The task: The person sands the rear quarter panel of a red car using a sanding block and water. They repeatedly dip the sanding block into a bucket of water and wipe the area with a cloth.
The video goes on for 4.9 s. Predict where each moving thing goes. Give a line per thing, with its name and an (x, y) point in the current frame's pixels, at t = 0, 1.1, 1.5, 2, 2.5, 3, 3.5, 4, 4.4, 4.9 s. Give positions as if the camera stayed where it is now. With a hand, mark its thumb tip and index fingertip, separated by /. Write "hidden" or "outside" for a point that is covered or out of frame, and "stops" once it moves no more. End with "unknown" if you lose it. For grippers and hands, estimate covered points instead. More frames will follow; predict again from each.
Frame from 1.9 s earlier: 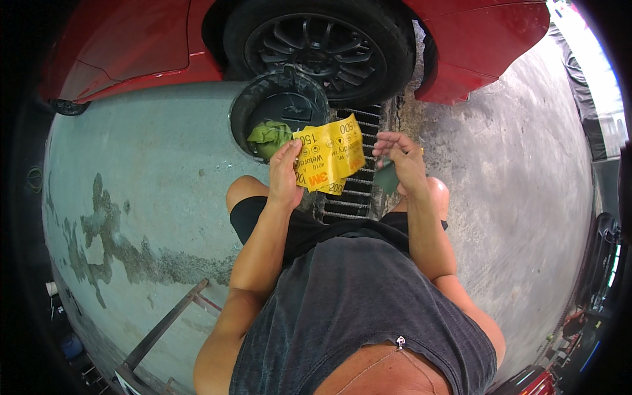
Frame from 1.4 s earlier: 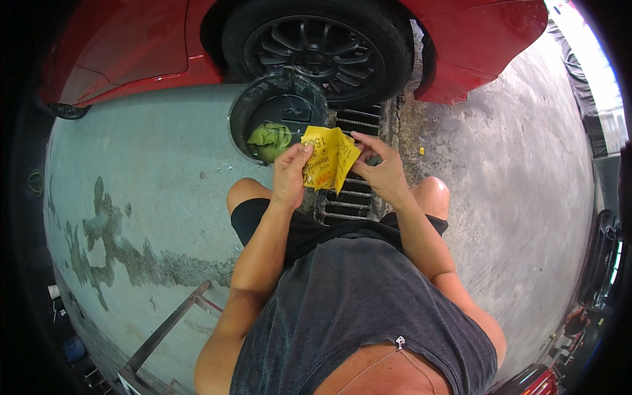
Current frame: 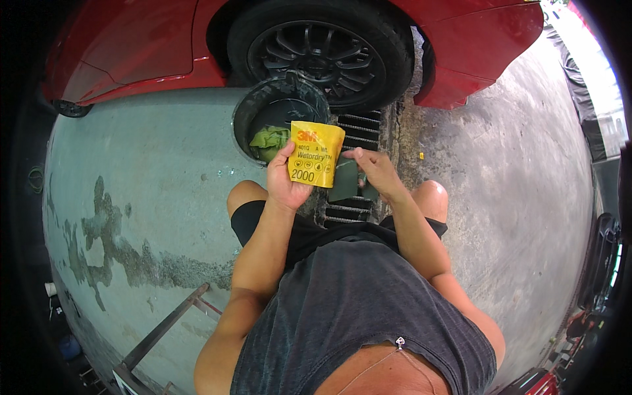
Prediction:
yellow-backed grey sandpaper: (316, 154) (318, 156) (326, 161) (325, 161) (325, 159) (325, 162) (324, 162) (326, 161) (331, 161) (332, 152)
flat grey-green sanding block: (344, 181) (387, 147) (353, 158) (353, 158) (367, 160) (352, 159) (351, 158) (352, 159) (358, 161) (359, 158)
small dark grey sandpaper piece: (370, 190) (377, 179) (380, 174) (379, 177) (393, 182) (380, 181) (381, 188) (382, 195) (382, 198) (385, 205)
left hand: (290, 147)/(308, 132) (289, 152)/(309, 124) (300, 150)/(327, 126) (300, 151)/(326, 126) (294, 151)/(320, 125) (297, 151)/(324, 127) (295, 151)/(323, 126) (314, 160)/(326, 127) (319, 156)/(332, 128) (346, 160)/(334, 132)
right hand: (351, 153)/(346, 159) (390, 148)/(396, 143) (357, 153)/(360, 116) (358, 150)/(366, 121) (371, 148)/(373, 135) (357, 148)/(360, 136) (361, 140)/(367, 127) (359, 165)/(364, 163) (364, 166)/(367, 164) (365, 178)/(369, 169)

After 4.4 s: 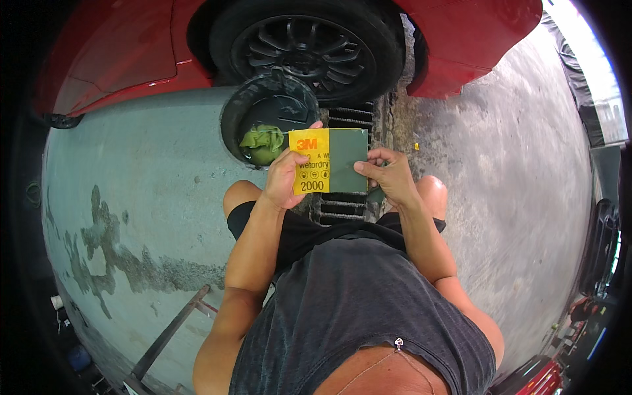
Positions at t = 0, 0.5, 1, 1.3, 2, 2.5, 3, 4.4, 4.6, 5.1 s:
yellow-backed grey sandpaper: (321, 161) (321, 152) (322, 156) (323, 159) (351, 151) (340, 163) (338, 176) (285, 153) (297, 135) (307, 137)
small dark grey sandpaper piece: (375, 197) (377, 204) (377, 210) (382, 211) (363, 193) (362, 198) hidden (143, 233) hidden outside
left hand: (308, 157)/(321, 127) (336, 159)/(323, 131) (336, 162)/(323, 131) (338, 165)/(325, 131) (352, 172)/(344, 153) (322, 144)/(329, 149) (333, 165)/(332, 172) (152, 267)/(144, 260) unknown
right hand: (355, 165)/(359, 162) (356, 177)/(361, 168) (359, 183)/(361, 181) (362, 179)/(363, 179) (358, 154)/(352, 156) (355, 154)/(348, 163) (351, 159)/(352, 164) (284, 129)/(279, 131) (296, 114)/(289, 116) (301, 119)/(294, 118)

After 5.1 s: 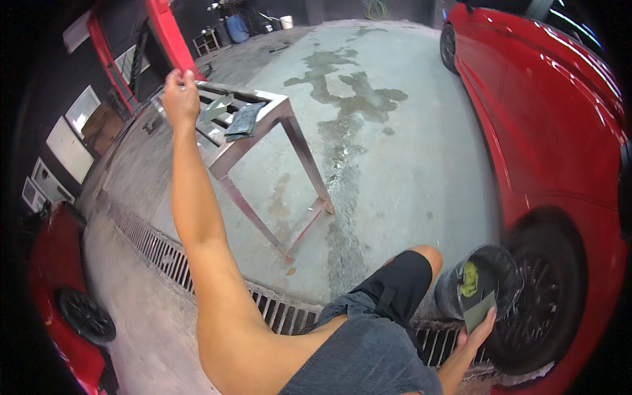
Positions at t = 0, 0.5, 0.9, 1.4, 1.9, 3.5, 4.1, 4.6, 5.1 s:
yellow-backed grey sandpaper: (479, 312) (457, 306) (458, 319) (458, 316) hidden (505, 327) (473, 363) (470, 380) (459, 389)
green microfiber cloth: (469, 279) (469, 279) (469, 279) (469, 279) (469, 279) (496, 289) hidden outside (475, 393)
left hand: (191, 76)/(180, 74) (452, 272)/(452, 272) (466, 307)/(467, 305) (462, 310)/(457, 313) (485, 277)/(490, 272) (506, 282)/(510, 284) unknown
right hand: (494, 306)/(491, 300) (464, 307)/(469, 300) (465, 323)/(467, 314) (447, 318)/(468, 320) (472, 300)/(477, 295) (509, 323)/(511, 313) (477, 367)/(475, 361) (479, 382)/(478, 376) outside/(482, 386)

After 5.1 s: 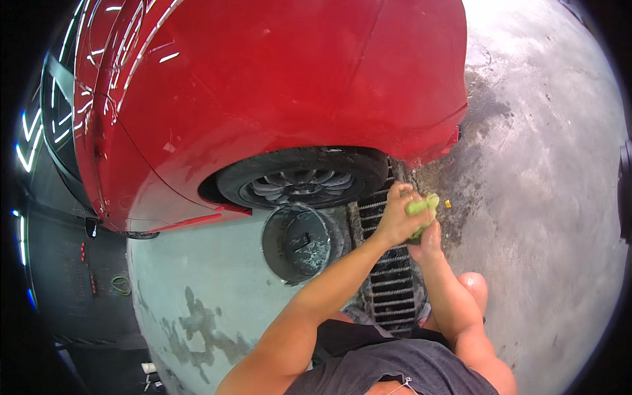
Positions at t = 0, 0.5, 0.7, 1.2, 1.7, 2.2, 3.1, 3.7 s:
yellow-backed grey sandpaper: (415, 238) (427, 272) (383, 241) (334, 91) (345, 58) (308, 38) (309, 34) (297, 59)
green microfiber cloth: (421, 208) (363, 238) (331, 162) outside outside outside outside outside
left hand: (424, 211)/(419, 200) (325, 192)/(349, 193) (301, 114)/(336, 121) outside (208, 8)/outside outside outside outside
right hand: (428, 207)/(412, 200) (443, 244)/(421, 232) (419, 208)/(384, 188) (308, 90)/(349, 71) (321, 58)/(366, 35) (297, 76)/(319, 14) (297, 64)/(325, 15) (294, 76)/(326, 32)

